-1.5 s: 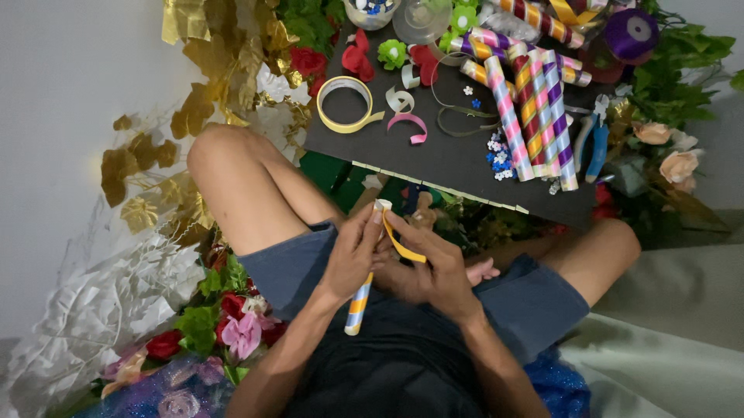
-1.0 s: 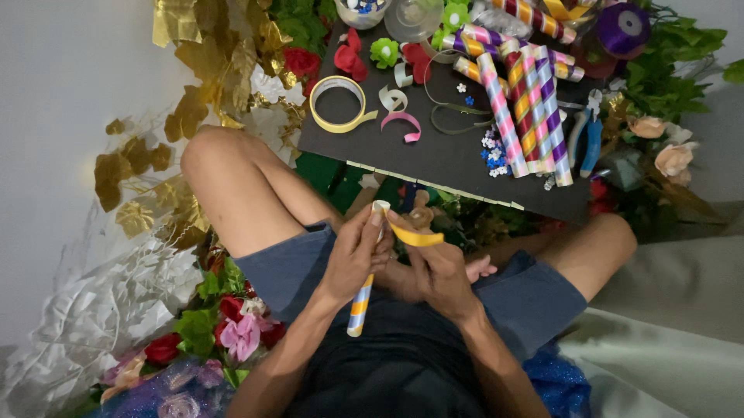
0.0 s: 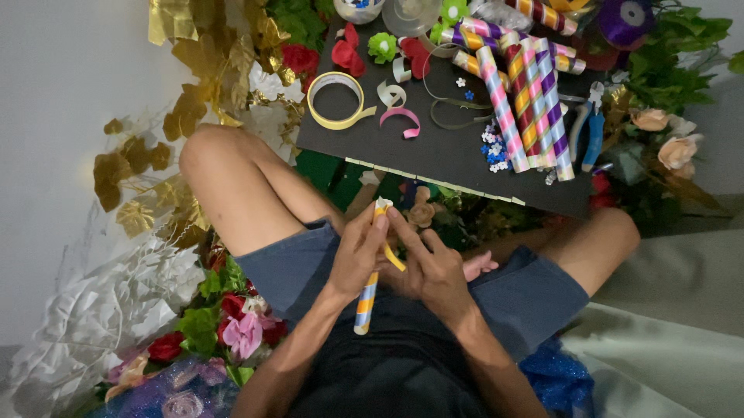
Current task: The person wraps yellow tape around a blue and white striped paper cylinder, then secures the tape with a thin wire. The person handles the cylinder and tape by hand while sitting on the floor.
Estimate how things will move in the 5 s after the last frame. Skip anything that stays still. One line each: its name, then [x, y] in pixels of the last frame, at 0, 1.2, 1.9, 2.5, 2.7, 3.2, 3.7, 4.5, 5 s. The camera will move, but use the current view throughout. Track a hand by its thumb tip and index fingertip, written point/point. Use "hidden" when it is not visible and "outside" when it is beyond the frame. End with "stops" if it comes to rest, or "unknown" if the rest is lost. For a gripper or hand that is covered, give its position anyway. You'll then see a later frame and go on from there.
yellow and blue striped paper tube: [371, 268] [349, 262] [366, 258] [373, 264] [373, 270] [384, 275] [374, 262] [357, 260] [370, 271]
yellow ribbon strip: [394, 259] hidden hidden hidden [385, 258] [393, 243] [399, 211] hidden hidden
black and yellow craft knife: hidden [478, 218] [446, 101] stops
left hand: [380, 213]/[396, 223] [358, 209]/[375, 218] [374, 211]/[385, 223] [393, 231]/[396, 235] [384, 224]/[400, 231] [391, 219]/[405, 231] [376, 205]/[393, 205] [351, 204]/[369, 214] [371, 217]/[385, 227]
right hand: [385, 257]/[391, 215] [480, 221]/[474, 216] [420, 167]/[429, 146] [395, 217]/[394, 211] [399, 219]/[394, 212] [396, 211]/[402, 200] [410, 184]/[413, 174] [505, 219]/[494, 224] [522, 203]/[518, 213]

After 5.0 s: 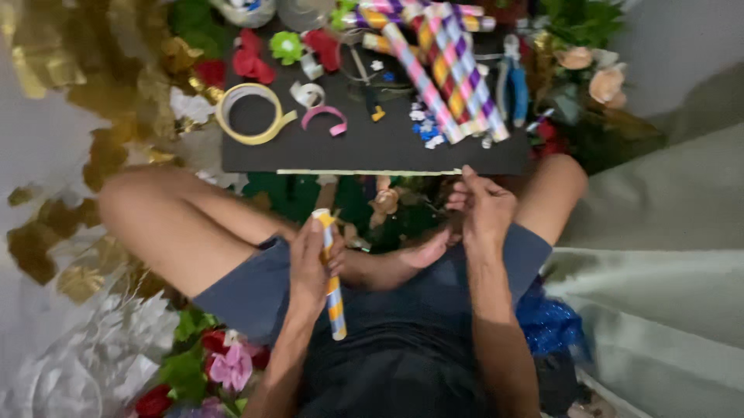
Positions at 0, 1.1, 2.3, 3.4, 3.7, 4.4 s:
yellow and blue striped paper tube: [330, 275] [345, 279] [351, 282] [348, 295] [351, 296] [329, 238]
left hand: [318, 222]/[336, 228] [338, 229]/[359, 236] [350, 232]/[367, 227] [345, 233]/[360, 256] [352, 234]/[370, 256] [290, 200]/[312, 196]
right hand: [464, 171]/[463, 182] [357, 220]/[357, 229] [355, 223]/[361, 222] [366, 222]/[351, 224] [360, 233]/[353, 221] [350, 249]/[324, 262]

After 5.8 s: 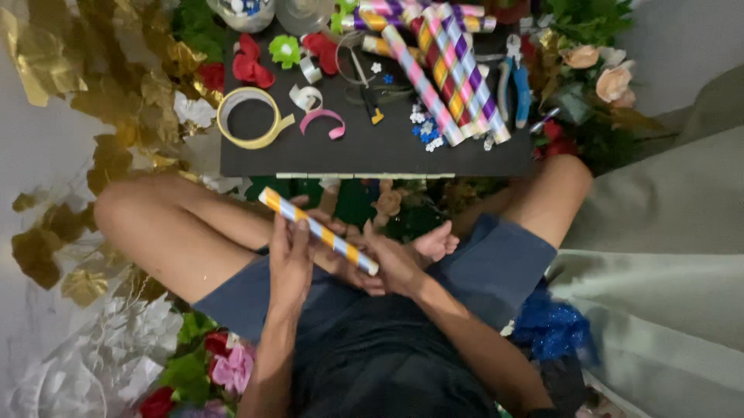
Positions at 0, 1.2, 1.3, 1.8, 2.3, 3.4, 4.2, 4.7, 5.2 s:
yellow and blue striped paper tube: [319, 231] [282, 236] [282, 235] [291, 231] [295, 228] [295, 236] [306, 237] [304, 237] [283, 256]
thin silver ribbon piece: [339, 65] [339, 65] [339, 65] [339, 65] [339, 65] [339, 65] [339, 65] [339, 40] [297, 194]
left hand: [305, 218]/[297, 194] [278, 240]/[257, 230] [278, 241]/[259, 231] [295, 227]/[277, 219] [301, 221]/[291, 220] [294, 218]/[291, 213] [307, 220]/[301, 215] [304, 220]/[300, 215] [256, 222]/[304, 214]
right hand: [364, 215]/[335, 263] [366, 233]/[348, 230] [366, 233]/[348, 230] [361, 233]/[351, 226] [352, 247]/[344, 228] [336, 84]/[338, 92] [318, 124]/[315, 120] [353, 70]/[342, 54] [308, 266]/[311, 260]

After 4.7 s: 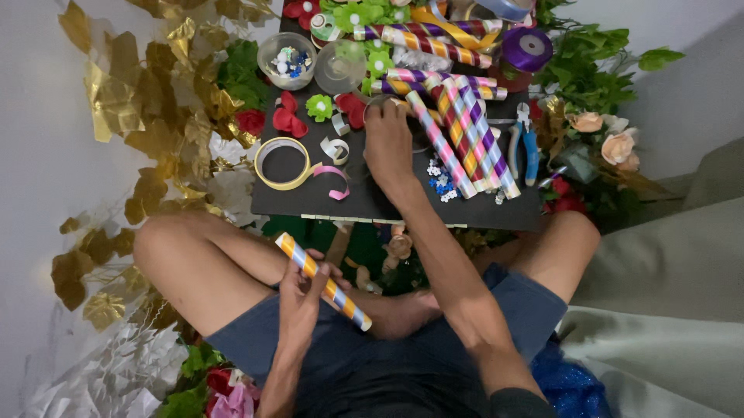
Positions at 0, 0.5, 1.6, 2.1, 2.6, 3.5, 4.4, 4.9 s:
yellow and blue striped paper tube: [324, 281] [307, 298] [297, 296] [313, 276] [321, 277] [318, 276] [308, 254] [334, 258]
thin silver ribbon piece: [370, 108] [329, 241] [344, 250] [350, 271] [343, 271] [343, 271] [343, 247] [375, 256]
long thin silver ribbon: hidden hidden hidden hidden [399, 69] [422, 58] [413, 135] [409, 167]
left hand: [326, 265]/[322, 259] [286, 264]/[329, 259] [306, 254]/[323, 259] [332, 252]/[330, 261] [338, 252]/[340, 260] [335, 253]/[337, 261] [331, 225]/[336, 225] [357, 230]/[359, 228]
right hand: [380, 133]/[372, 119] [333, 309]/[336, 304] [382, 243]/[386, 247] [349, 241]/[349, 238] [411, 54]/[416, 62] [435, 14]/[427, 32] [362, 185]/[356, 176] [362, 227]/[358, 223]

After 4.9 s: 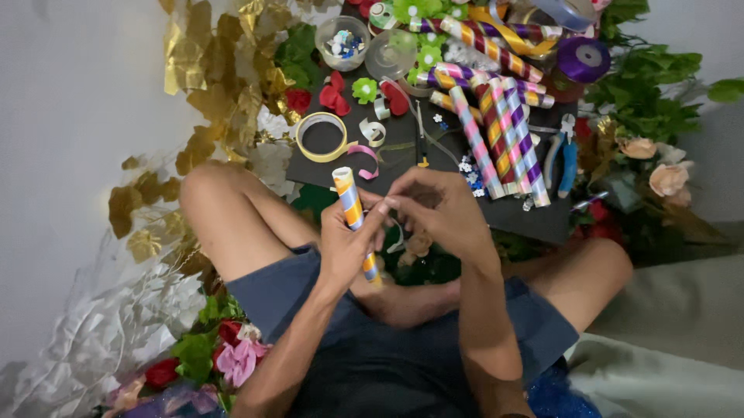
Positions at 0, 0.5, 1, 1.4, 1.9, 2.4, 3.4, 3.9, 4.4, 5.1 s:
yellow and blue striped paper tube: [358, 228] [334, 196] [372, 271] [396, 326] [418, 318] [393, 312] [409, 329] stops
thin silver ribbon piece: [398, 232] [385, 249] [370, 267] [383, 299] [409, 301] [389, 299] [392, 318] [383, 322] [381, 323] [383, 328]
left hand: [385, 205]/[387, 205] [320, 174]/[339, 157] [366, 241]/[356, 194] [407, 281]/[402, 240] [417, 271]/[410, 237] [399, 267]/[396, 235] [412, 280]/[417, 251] stops
right hand: [390, 201]/[387, 196] [384, 296]/[376, 304] [379, 256]/[371, 251] [383, 294]/[383, 286] [428, 286]/[424, 287] [412, 282]/[407, 282] [421, 271]/[421, 269] [421, 270]/[419, 269] [420, 273]/[419, 272] [419, 277]/[418, 275]

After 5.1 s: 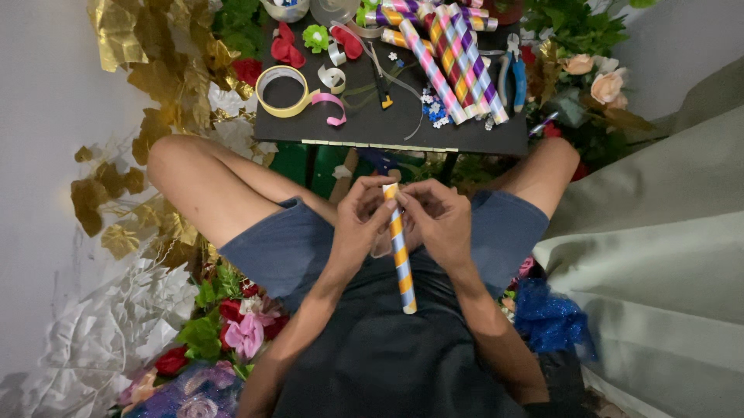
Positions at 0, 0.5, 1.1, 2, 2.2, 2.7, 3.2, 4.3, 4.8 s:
yellow and blue striped paper tube: [400, 248] [394, 250] [376, 242] [385, 250] [386, 250] [390, 251] [390, 252] [395, 261] [392, 252]
left hand: [396, 201]/[394, 179] [387, 201]/[388, 179] [355, 190]/[363, 173] [370, 199]/[379, 180] [375, 199]/[384, 180] [378, 204]/[389, 184] [381, 208]/[390, 184] [382, 220]/[388, 175] [381, 207]/[381, 168]
right hand: [402, 194]/[399, 192] [417, 188]/[410, 189] [436, 169]/[424, 172] [454, 143]/[452, 152] [394, 192]/[399, 196] [385, 191]/[388, 196] [381, 201]/[386, 193] [390, 206]/[382, 196] [391, 203]/[374, 186]

